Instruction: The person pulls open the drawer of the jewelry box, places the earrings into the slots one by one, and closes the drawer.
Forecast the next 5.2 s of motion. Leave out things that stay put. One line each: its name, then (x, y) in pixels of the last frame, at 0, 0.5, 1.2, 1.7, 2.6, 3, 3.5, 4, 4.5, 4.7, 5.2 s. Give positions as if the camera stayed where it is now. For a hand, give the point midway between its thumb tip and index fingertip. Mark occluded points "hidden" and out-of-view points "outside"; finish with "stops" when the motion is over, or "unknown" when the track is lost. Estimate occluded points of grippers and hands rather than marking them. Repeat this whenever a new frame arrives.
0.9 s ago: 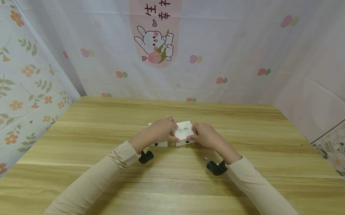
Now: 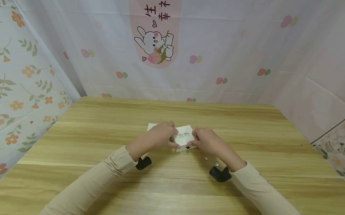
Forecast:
white jewelry box sleeve: (184, 136) (184, 139) (184, 143) (184, 146) (184, 150) (184, 151) (183, 152) (181, 156) (177, 158) (175, 158) (171, 162)
white drawer with black foam insert: (186, 148) (186, 151) (186, 156) (187, 159) (186, 163) (187, 165) hidden hidden hidden hidden hidden
left hand: (178, 145) (178, 148) (179, 151) (179, 155) (178, 159) (178, 161) (177, 164) (175, 167) (172, 163) (172, 161) (170, 161)
right hand: (193, 142) (193, 145) (194, 149) (194, 152) (195, 156) (194, 158) (189, 163) (189, 167) (185, 168) (182, 167) (176, 164)

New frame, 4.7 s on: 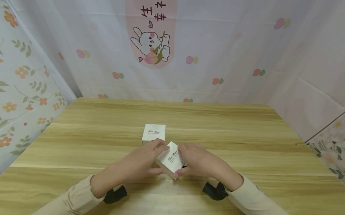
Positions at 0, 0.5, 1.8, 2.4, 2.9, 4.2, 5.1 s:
white jewelry box sleeve: (172, 159) (168, 162) (158, 161) (152, 160) (153, 160) (156, 161) (156, 161)
white drawer with black foam insert: hidden hidden (171, 163) (165, 161) (163, 160) hidden (165, 161)
left hand: (169, 161) (167, 162) (158, 163) (153, 162) (159, 162) (164, 161) (165, 161)
right hand: (180, 167) (173, 165) (171, 162) (164, 164) (163, 161) (167, 163) (170, 162)

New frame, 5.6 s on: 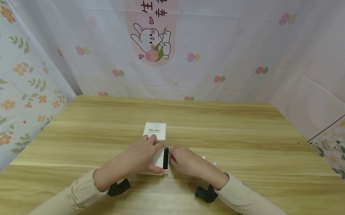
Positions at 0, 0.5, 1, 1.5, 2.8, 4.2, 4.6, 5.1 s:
white drawer with black foam insert: (166, 159) (167, 160) (167, 160) (167, 160) (169, 160) (172, 160) (174, 160) (176, 160)
right hand: (172, 161) (175, 161) (167, 156) (167, 159) (171, 161) (176, 161) (181, 161) (184, 162)

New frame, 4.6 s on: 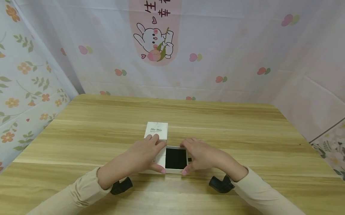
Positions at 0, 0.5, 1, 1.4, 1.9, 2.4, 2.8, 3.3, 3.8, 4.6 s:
left hand: (168, 160) (168, 160) (168, 159) (168, 159) (174, 158) (178, 160) stops
right hand: (182, 161) (186, 161) (188, 162) (188, 161) (188, 161) (188, 161) (188, 161) (195, 155) (210, 157) (208, 159)

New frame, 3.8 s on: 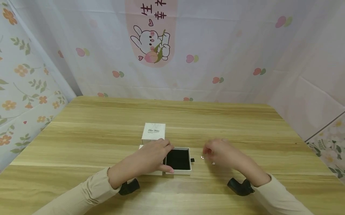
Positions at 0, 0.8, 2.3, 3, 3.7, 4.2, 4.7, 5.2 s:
small silver stud earring: (202, 157) (202, 157) (200, 157) (199, 158) (198, 157) (197, 151) (182, 149) (175, 151)
right hand: (207, 157) (205, 159) (204, 157) (203, 158) (201, 157) (201, 151) (186, 149) (179, 152)

